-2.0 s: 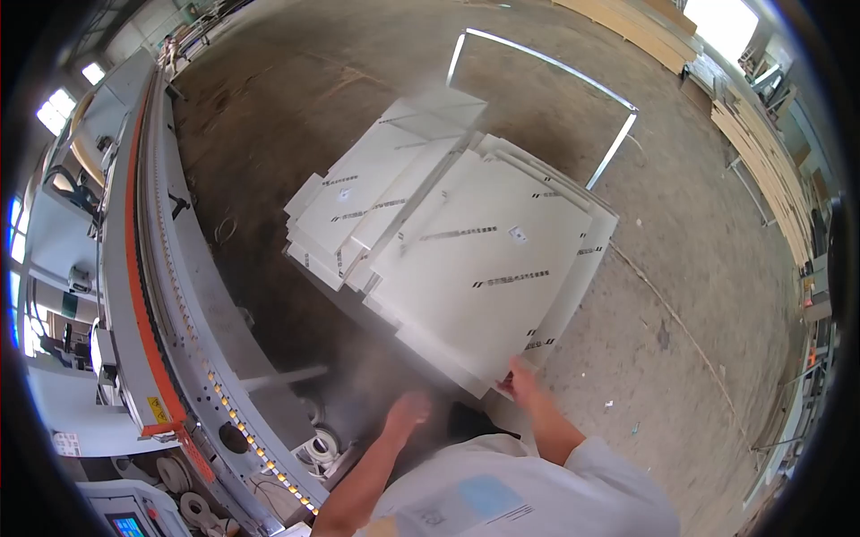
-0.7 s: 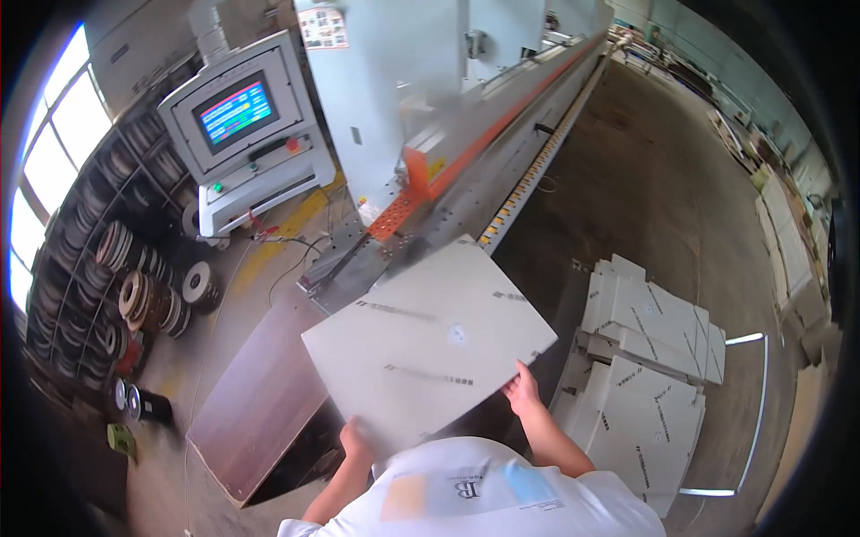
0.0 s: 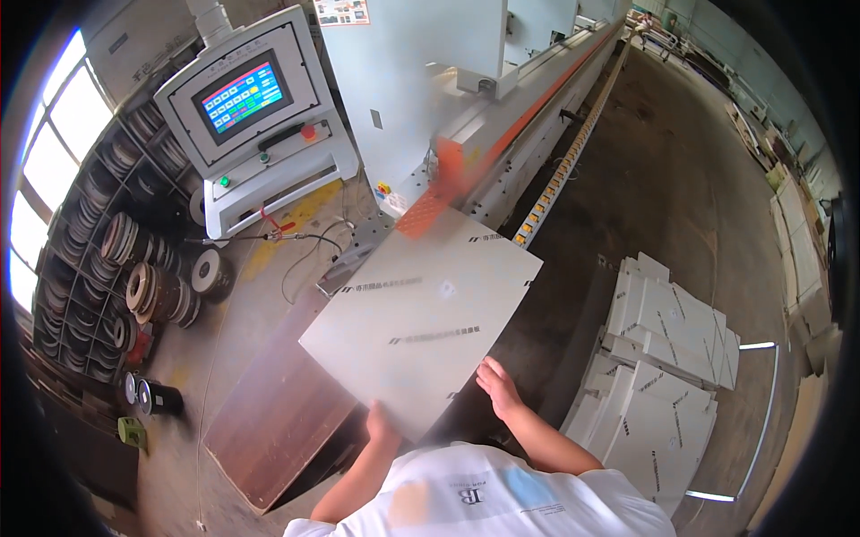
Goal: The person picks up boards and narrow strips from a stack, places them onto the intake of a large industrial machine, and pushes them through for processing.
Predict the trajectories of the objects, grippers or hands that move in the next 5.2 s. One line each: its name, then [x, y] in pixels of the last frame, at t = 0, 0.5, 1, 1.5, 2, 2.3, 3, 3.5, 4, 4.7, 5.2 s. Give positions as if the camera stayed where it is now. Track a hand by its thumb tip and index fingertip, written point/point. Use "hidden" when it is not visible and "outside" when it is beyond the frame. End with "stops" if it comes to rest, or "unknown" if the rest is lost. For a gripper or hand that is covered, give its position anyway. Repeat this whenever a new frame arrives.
white board with printed film: [423, 315] [450, 281] [557, 175] stops
white rectangular board with printed film: hidden hidden [643, 440] [650, 447] [642, 435] [607, 431] [509, 370] [421, 323] [416, 316] [424, 305] [431, 291]
left hand: [376, 399]/[386, 395] [409, 352]/[413, 352] [405, 420]/[405, 418] [481, 384]/[477, 387] [573, 422]/[571, 422] [526, 407]/[521, 407] [400, 408]/[410, 414] [364, 405]/[374, 404] [403, 413]/[395, 413] [455, 368]/[440, 330] [465, 349]/[451, 311]
right hand: [485, 365]/[486, 358] [519, 322]/[514, 316] [570, 461]/[563, 461] [587, 481]/[580, 479] [554, 454]/[546, 446] [572, 481]/[562, 475] [565, 418]/[552, 421] [495, 360]/[487, 354] [469, 366]/[463, 356] [525, 405]/[521, 401] [536, 449]/[532, 448]

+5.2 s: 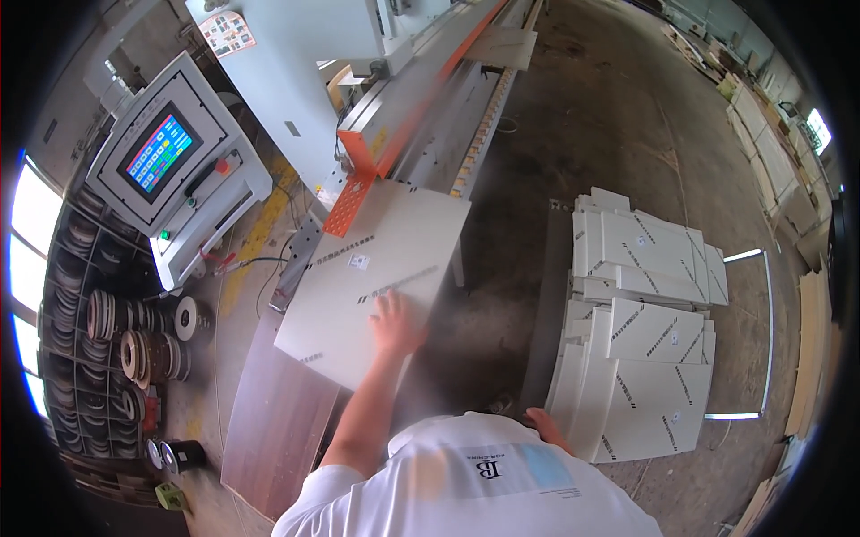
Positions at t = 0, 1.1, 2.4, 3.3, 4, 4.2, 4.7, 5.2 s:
white rectangular board with printed film: [376, 279] [484, 93] stops
white rectangular board with printed film: [653, 377] [661, 411] [622, 407] [464, 338] [379, 342] [383, 343] [400, 337] [384, 332]
left hand: [424, 328]/[400, 294] [438, 411]/[439, 408] [550, 394]/[546, 395] [373, 404]/[385, 406] [289, 387]/[280, 383] [285, 375]/[283, 374] [262, 375]/[267, 379] [331, 451]/[335, 454]
right hand: [530, 411]/[527, 410] [576, 452]/[587, 461] [548, 443]/[535, 436] [541, 360]/[532, 363] [460, 337]/[462, 338] [462, 339]/[463, 338] [460, 339]/[461, 339] [450, 348]/[459, 363]

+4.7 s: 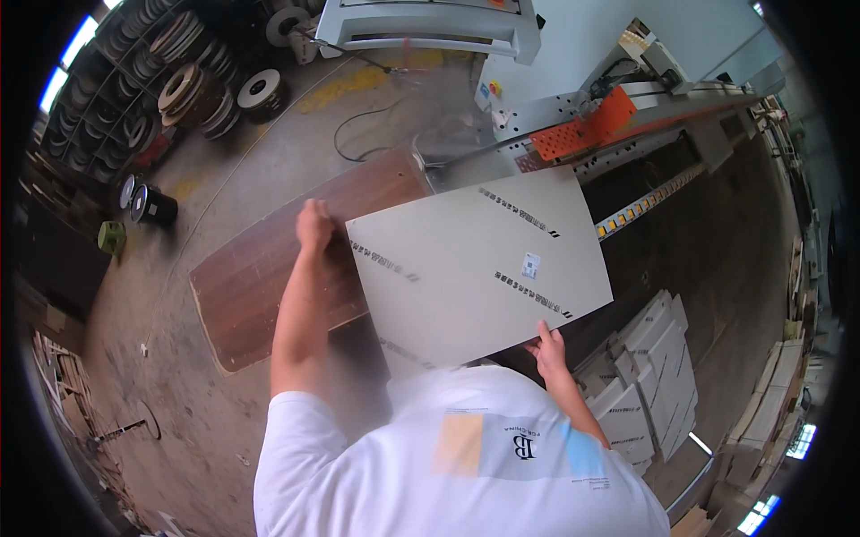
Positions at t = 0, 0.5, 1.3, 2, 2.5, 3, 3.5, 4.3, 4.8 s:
white rectangular board with printed film: [480, 271] [476, 260] [507, 226] [585, 184] stops
narrow white board: [619, 417] [619, 417] [619, 417] [619, 417] [619, 417] [613, 429] [630, 429] [617, 373] [576, 286]
left hand: [318, 207]/[318, 214] [340, 333]/[340, 338] [439, 315]/[436, 319] [451, 306]/[448, 295] [496, 332]/[497, 326] [507, 345]/[502, 341] [574, 377]/[572, 366] [590, 359]/[594, 354] [457, 302]/[469, 288]
right hand: [542, 321]/[536, 319] [527, 321]/[520, 337] [567, 265]/[563, 281] [549, 364]/[539, 367] [569, 396]/[561, 399] [617, 386]/[624, 381] [628, 387]/[629, 382] [674, 327]/[673, 331] [572, 354]/[573, 347]

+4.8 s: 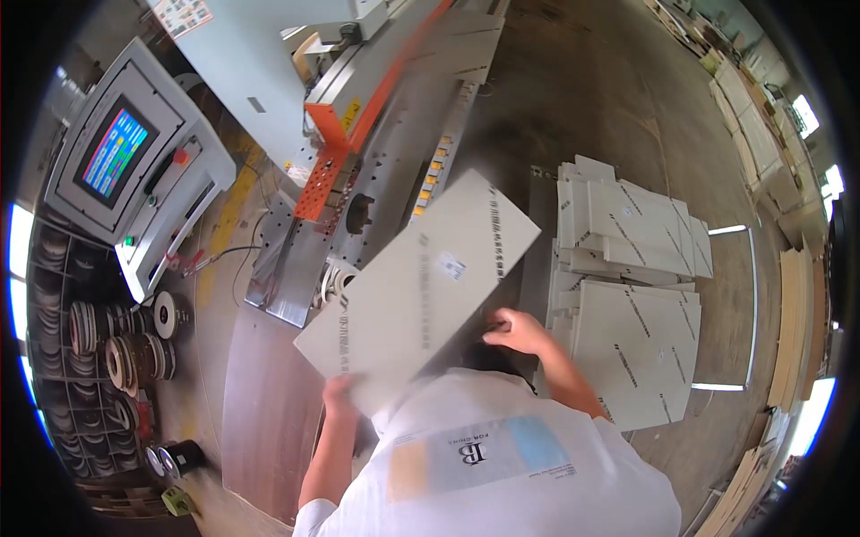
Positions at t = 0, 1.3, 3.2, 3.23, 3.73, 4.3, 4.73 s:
narrow white board: [417, 289] [293, 293] [569, 116] [569, 116] [569, 116] [569, 116] hidden
large white board with printed film: [634, 352] [634, 352] [634, 361] [637, 362] [635, 351] [567, 339] [527, 331]
left hand: [347, 380]/[356, 358] [336, 339]/[323, 320] [453, 359]/[453, 351] [459, 356]/[458, 349] [562, 341]/[558, 340] [449, 315]/[444, 314] [391, 367]/[401, 372]
right hand: [488, 328]/[490, 318] [411, 303]/[415, 312] [562, 426]/[549, 429] [564, 427]/[550, 429] [545, 404]/[531, 399] [582, 422]/[572, 409] [585, 397]/[573, 386]

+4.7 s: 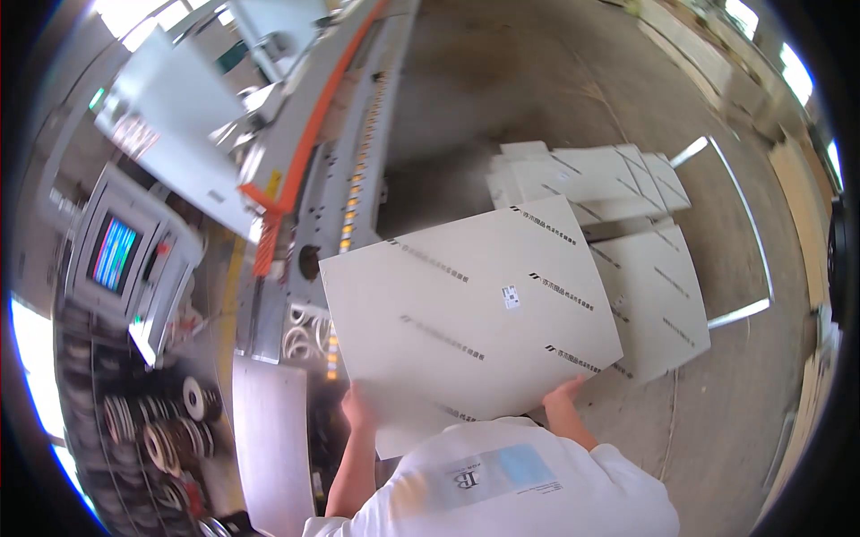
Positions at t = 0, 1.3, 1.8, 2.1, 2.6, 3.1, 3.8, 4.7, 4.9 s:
large white board with printed film: [470, 320] [276, 362] [270, 327] [280, 303] [302, 283] [374, 65] stops
large white board with printed film: [652, 298] [652, 298] [652, 298] [652, 298] [652, 298] [652, 298] [652, 298] [604, 319] [602, 313]
left hand: [354, 382]/[367, 387] [369, 488]/[384, 486] [356, 476]/[369, 472] [362, 448]/[373, 445] [381, 404]/[380, 402] [387, 381]/[393, 392] [402, 402]/[403, 396] [456, 386]/[458, 384] [505, 360]/[506, 360]
right hand: [581, 376]/[568, 369] [422, 334]/[420, 338] [415, 317]/[411, 321] [421, 287]/[417, 292] [436, 288]/[434, 288] [499, 405]/[496, 407] [564, 411]/[566, 418] [583, 408]/[564, 408] [573, 410]/[555, 408]

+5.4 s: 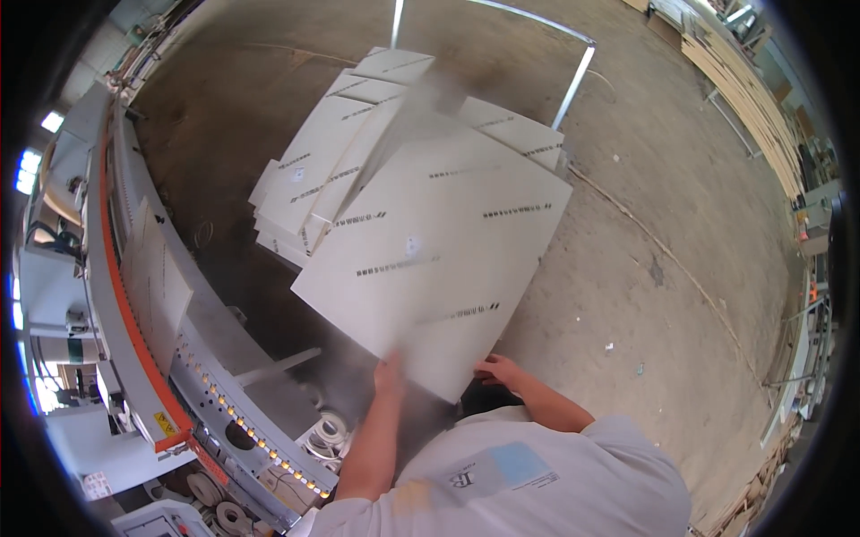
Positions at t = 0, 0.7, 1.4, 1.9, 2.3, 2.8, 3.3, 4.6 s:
large white board with printed film: [437, 248] [338, 387] [288, 497] [306, 523] [294, 530] [272, 517] [239, 508] [192, 354]
white board with printed film: [517, 132] [517, 132] [517, 132] [517, 132] [517, 132] [517, 132] [517, 132] [466, 226]
left hand: [395, 350]/[394, 346] [343, 453]/[346, 448] [401, 524]/[400, 513] [451, 520]/[463, 508] [445, 518]/[450, 504] [413, 508]/[417, 494] [366, 483]/[378, 469] [412, 450]/[413, 446]
right hand: [480, 355]/[476, 364] [503, 312]/[483, 309] [361, 350]/[344, 356] [346, 409]/[353, 404] [344, 435]/[347, 422] [311, 418]/[314, 407] [331, 383]/[332, 380] [494, 313]/[487, 322]

